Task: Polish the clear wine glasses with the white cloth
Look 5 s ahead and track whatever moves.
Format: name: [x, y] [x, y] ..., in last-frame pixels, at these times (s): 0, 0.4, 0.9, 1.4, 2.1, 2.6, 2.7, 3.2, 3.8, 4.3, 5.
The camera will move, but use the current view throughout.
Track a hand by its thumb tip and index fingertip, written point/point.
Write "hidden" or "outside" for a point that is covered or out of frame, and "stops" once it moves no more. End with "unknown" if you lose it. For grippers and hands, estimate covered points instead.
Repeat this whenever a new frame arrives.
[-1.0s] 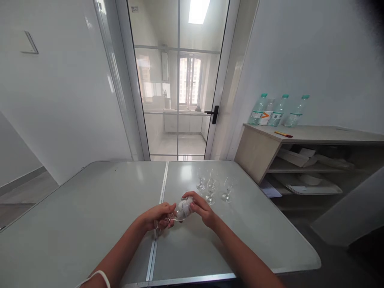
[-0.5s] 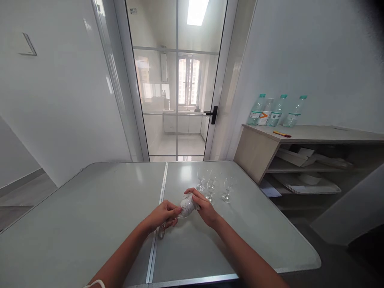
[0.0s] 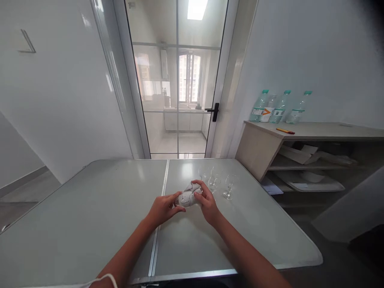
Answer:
white cloth: [190, 196] [200, 183] [185, 206] [184, 187] [185, 203] [194, 209] [193, 202] [185, 200] [184, 205] [183, 202] [178, 199]
clear wine glass: [182, 201] [180, 199] [182, 209] [178, 190] [182, 206] [186, 205] [185, 195] [182, 195] [178, 196] [176, 197] [174, 202]
left hand: [186, 210]/[184, 194] [180, 206]/[180, 190] [181, 214]/[181, 213] [176, 193]/[168, 197] [178, 208]/[179, 212] [183, 207]/[175, 208] [182, 201]/[173, 204] [181, 201]/[179, 209] [183, 199]/[178, 194] [181, 199]/[175, 197] [179, 209]/[172, 196]
right hand: [195, 193]/[193, 183] [214, 182]/[211, 178] [186, 215]/[181, 209] [188, 198]/[184, 187] [182, 205]/[180, 202] [192, 190]/[194, 200] [194, 187]/[192, 196] [186, 197]/[183, 195] [179, 204]/[182, 203] [177, 207]/[181, 205] [179, 204]/[177, 199]

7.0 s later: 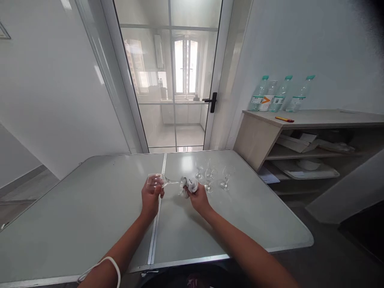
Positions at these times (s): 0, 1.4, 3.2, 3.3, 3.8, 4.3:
white cloth: [190, 186] [181, 221] [178, 234] stops
clear wine glass: [162, 182] [180, 183] [191, 168] [191, 170] hidden hidden
left hand: [161, 186]/[160, 178] [182, 190]/[176, 177] [190, 172]/[193, 169] [195, 170]/[197, 165] [206, 172]/[205, 166] [210, 169]/[206, 173]
right hand: [184, 187]/[186, 190] [184, 224]/[176, 226] [176, 253]/[174, 243] [176, 251]/[173, 243] [176, 243]/[173, 244] [176, 250]/[164, 244]

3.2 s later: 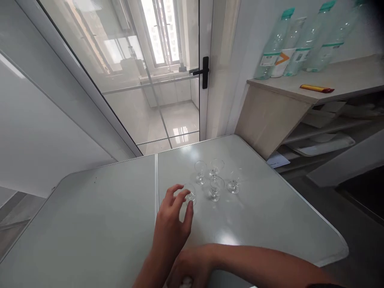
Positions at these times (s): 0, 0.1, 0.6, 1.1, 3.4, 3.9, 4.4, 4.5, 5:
white cloth: [186, 282] [183, 283] outside [183, 285] outside hidden hidden hidden [182, 284]
clear wine glass: [214, 170] [214, 170] [214, 170] [214, 170] [214, 170] hidden hidden hidden [138, 222]
clear wine glass: [234, 182] [234, 182] [234, 182] [234, 182] [234, 182] [234, 182] [234, 182] [226, 189] [152, 226]
left hand: [188, 203]/[192, 195] [196, 199]/[197, 189] [209, 188]/[207, 178] [214, 183]/[209, 187] [148, 190]/[148, 183] [227, 188]/[240, 174] [230, 182]/[229, 181] [225, 185]/[225, 184] [139, 242]/[144, 241]

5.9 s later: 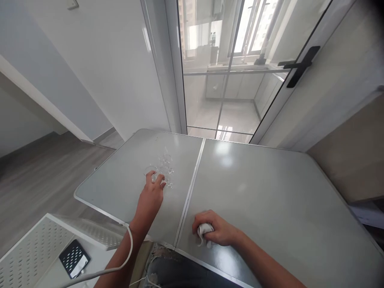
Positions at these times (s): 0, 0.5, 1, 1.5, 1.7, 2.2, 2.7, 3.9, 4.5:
white cloth: [205, 233] [227, 220] [270, 196] [268, 258] [250, 234] [255, 228] [253, 183] [241, 187] [252, 193]
clear wine glass: [166, 181] [167, 178] [167, 178] [167, 178] [167, 178] [188, 176] [224, 176] [233, 184] [236, 191]

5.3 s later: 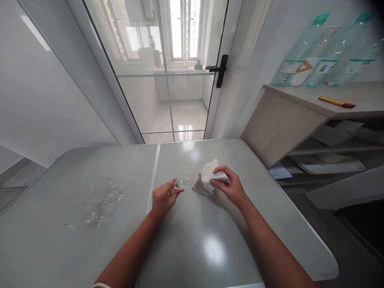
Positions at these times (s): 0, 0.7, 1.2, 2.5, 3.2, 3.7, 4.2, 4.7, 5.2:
white cloth: [208, 178] [206, 191] [198, 181] [201, 193] [205, 193] [202, 191] [208, 173] [199, 178] [195, 196]
clear wine glass: [182, 182] [186, 183] [188, 185] [197, 195] [200, 197] [197, 193] [192, 189] [189, 183] [193, 200]
left hand: [181, 189]/[178, 180] [184, 191]/[182, 182] [187, 192]/[184, 183] [194, 198]/[190, 210] [196, 197]/[190, 211] [194, 200]/[192, 192] [189, 190]/[193, 194] [184, 186]/[191, 189] [191, 202]/[188, 208]
right hand: [214, 181]/[214, 174] [213, 185]/[215, 180] [202, 185]/[206, 183] [207, 184]/[196, 179] [208, 181]/[198, 176] [205, 180]/[199, 176] [219, 169]/[212, 168] [208, 179]/[199, 174] [197, 199]/[189, 195]

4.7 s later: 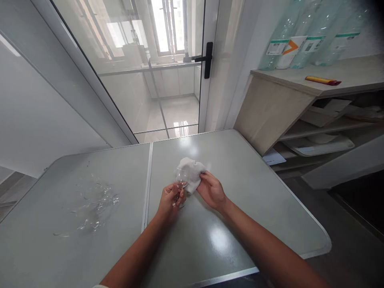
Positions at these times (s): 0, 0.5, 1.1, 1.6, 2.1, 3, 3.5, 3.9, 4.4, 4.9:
white cloth: [191, 173] [189, 191] [190, 177] [194, 187] [191, 178] [199, 181] [196, 189] [197, 185] [194, 185] [189, 184]
clear wine glass: [183, 179] [189, 195] [184, 184] [195, 193] [188, 185] [191, 183] [196, 195] [192, 183] [192, 189] [186, 182]
left hand: [177, 183]/[186, 185] [187, 197]/[184, 204] [180, 184]/[180, 192] [191, 200]/[188, 203] [184, 185]/[182, 194] [187, 188]/[184, 192] [192, 201]/[189, 203] [188, 188]/[185, 195] [194, 194]/[189, 199] [185, 190]/[186, 197]
right hand: [201, 173]/[191, 169] [192, 194]/[183, 191] [196, 182]/[189, 173] [196, 181]/[191, 189] [196, 186]/[187, 178] [207, 172]/[196, 169] [192, 183]/[190, 191] [206, 170]/[194, 167] [192, 182]/[185, 181] [194, 178]/[183, 176]

